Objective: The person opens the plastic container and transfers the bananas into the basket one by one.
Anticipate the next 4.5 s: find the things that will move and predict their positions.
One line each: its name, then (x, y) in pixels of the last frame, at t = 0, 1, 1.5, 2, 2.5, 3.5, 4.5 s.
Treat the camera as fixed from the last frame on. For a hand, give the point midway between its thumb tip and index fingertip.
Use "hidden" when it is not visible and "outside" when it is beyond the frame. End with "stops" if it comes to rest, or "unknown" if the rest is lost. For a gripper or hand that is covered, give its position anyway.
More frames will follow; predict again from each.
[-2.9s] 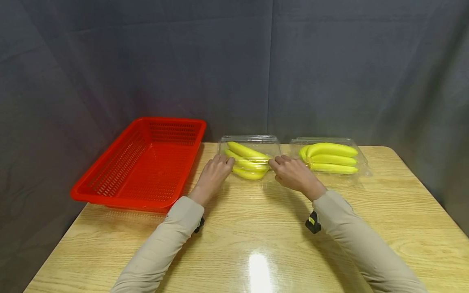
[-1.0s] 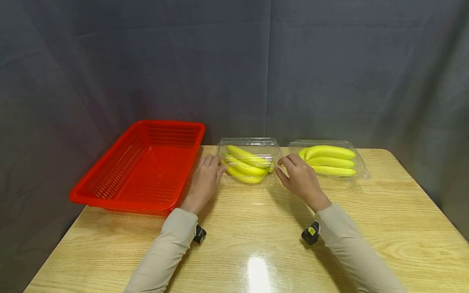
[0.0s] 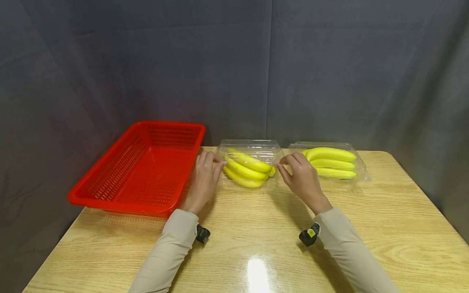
left hand: (224, 162) (226, 155) (225, 152) (225, 151) (223, 150) (222, 145) (220, 145)
right hand: (277, 164) (280, 158) (280, 155) (282, 153) (283, 152) (285, 145) (284, 146)

